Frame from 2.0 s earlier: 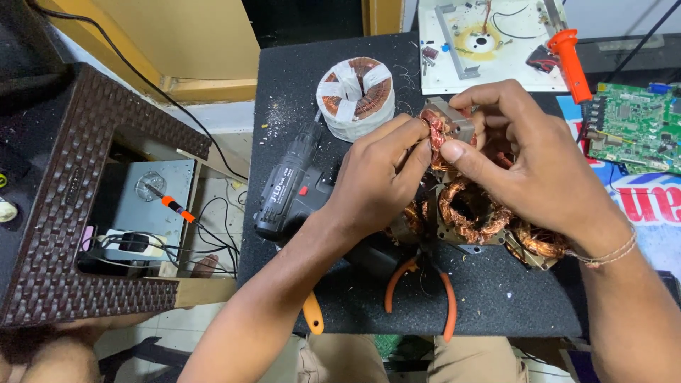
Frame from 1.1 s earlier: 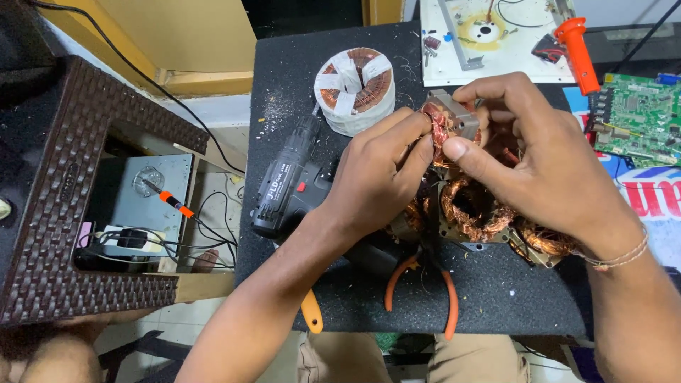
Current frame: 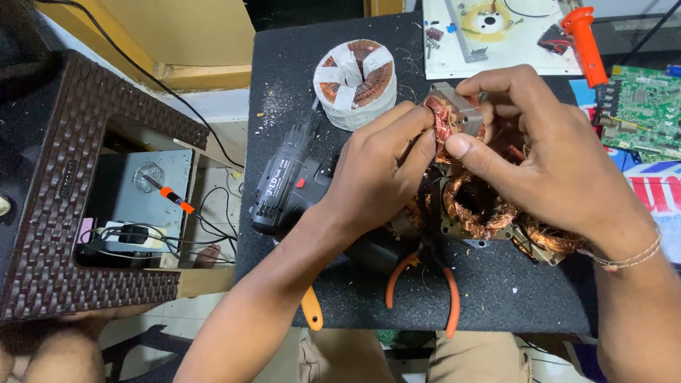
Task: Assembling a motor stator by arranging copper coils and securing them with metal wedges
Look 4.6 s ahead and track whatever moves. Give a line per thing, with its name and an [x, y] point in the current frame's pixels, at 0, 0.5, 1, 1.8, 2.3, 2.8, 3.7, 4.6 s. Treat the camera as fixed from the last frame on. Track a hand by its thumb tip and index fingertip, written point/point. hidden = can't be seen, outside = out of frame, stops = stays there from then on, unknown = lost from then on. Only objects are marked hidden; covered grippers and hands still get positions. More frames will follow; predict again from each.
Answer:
left hand: [431, 129]/[418, 150] [432, 128]/[422, 147] [432, 128]/[419, 150] [430, 124]/[416, 148] [433, 124]/[424, 144] [431, 125]/[427, 145] [457, 147]/[445, 144] [438, 120]/[443, 130]
right hand: [453, 144]/[465, 93] [454, 144]/[465, 94] [453, 145]/[465, 96] [452, 152]/[464, 88] [452, 150]/[463, 92] [452, 145]/[462, 91] [464, 118]/[464, 92] [458, 124]/[448, 81]

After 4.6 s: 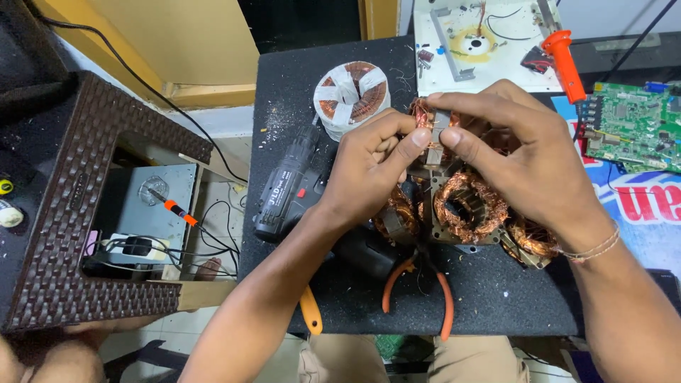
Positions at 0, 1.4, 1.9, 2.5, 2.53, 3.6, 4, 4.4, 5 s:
left hand: [425, 134]/[431, 144] [441, 152]/[431, 143] [426, 134]/[419, 144] [427, 136]/[420, 144] [427, 136]/[420, 145] [426, 135]/[417, 147] stops
right hand: [444, 137]/[434, 99] [453, 143]/[453, 132] [452, 144]/[452, 128] [440, 148]/[442, 133] stops

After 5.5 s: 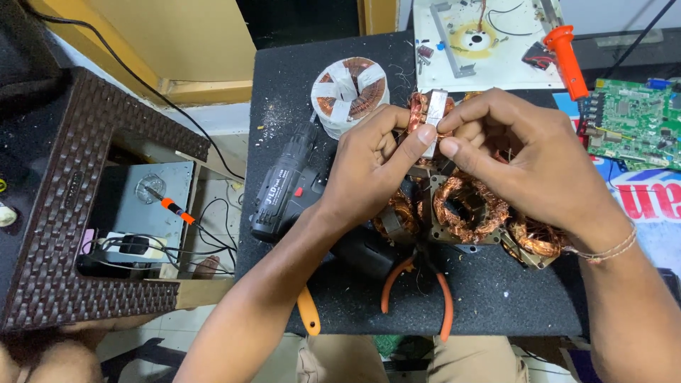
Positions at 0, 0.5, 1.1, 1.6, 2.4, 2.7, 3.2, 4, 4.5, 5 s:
left hand: [428, 132]/[417, 144] [425, 131]/[408, 149] [422, 129]/[409, 148] [422, 127]/[413, 144] [422, 128]/[411, 144] [422, 127]/[411, 144] [421, 128]/[407, 147] [422, 128]/[402, 150] [421, 126]/[402, 150] [419, 126]/[407, 147]

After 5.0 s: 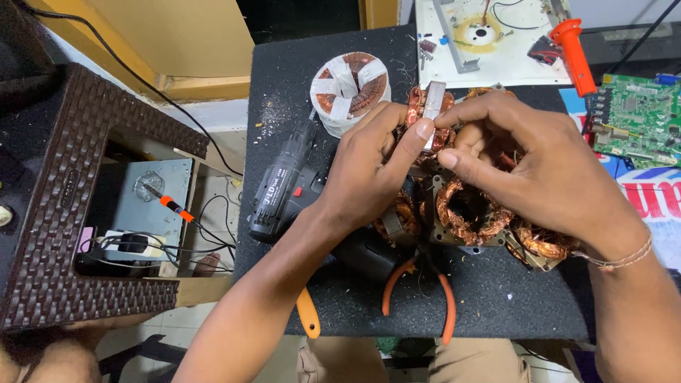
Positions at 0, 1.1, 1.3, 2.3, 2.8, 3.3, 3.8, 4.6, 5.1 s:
left hand: [424, 124]/[410, 146] [420, 120]/[398, 148] [420, 121]/[398, 147] [412, 114]/[401, 145] [423, 123]/[409, 147] [423, 120]/[404, 151] [423, 120]/[421, 141] [417, 121]/[421, 137] [422, 125]/[430, 137]
right hand: [444, 159]/[438, 126] [444, 161]/[433, 122] [445, 162]/[432, 122] [439, 172]/[423, 128] [426, 180]/[436, 153] [429, 157]/[443, 145] [441, 142]/[457, 118] [439, 141]/[446, 131] [431, 168]/[446, 153]

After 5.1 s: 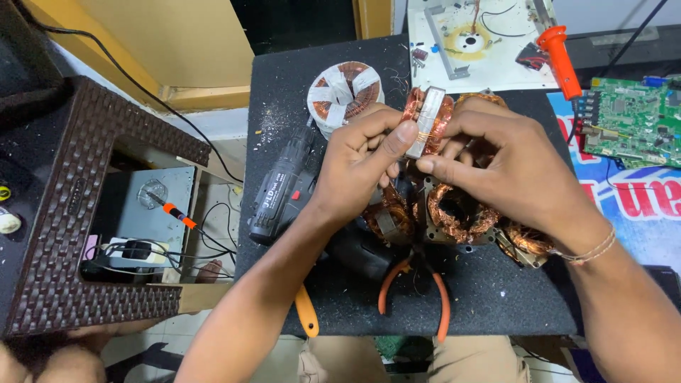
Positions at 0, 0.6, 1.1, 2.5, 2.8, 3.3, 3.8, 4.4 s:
left hand: [410, 129]/[419, 140] [408, 129]/[417, 142] [408, 129]/[419, 140] [408, 128]/[419, 137] [407, 126]/[416, 139] [409, 127]/[415, 143] [409, 127]/[415, 146] [407, 124]/[408, 152]
right hand: [421, 170]/[434, 155] [414, 174]/[441, 160] [414, 174]/[439, 157] [426, 147]/[445, 158] [419, 159]/[437, 155] stops

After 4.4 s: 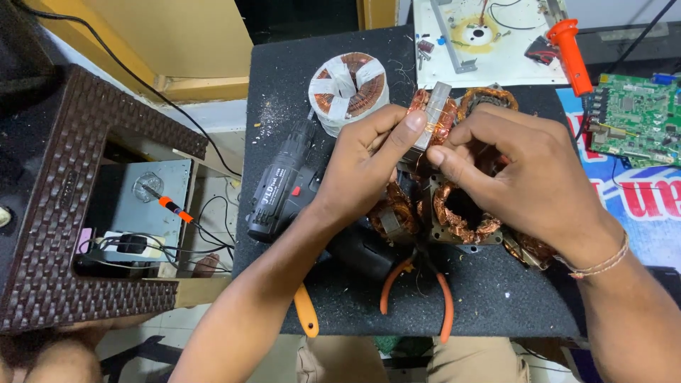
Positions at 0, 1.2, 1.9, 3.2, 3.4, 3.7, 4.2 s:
left hand: [418, 120]/[418, 149] [416, 117]/[402, 155] [415, 117]/[396, 155] stops
right hand: [433, 154]/[451, 159] [433, 160]/[445, 154] [432, 165]/[446, 159] stops

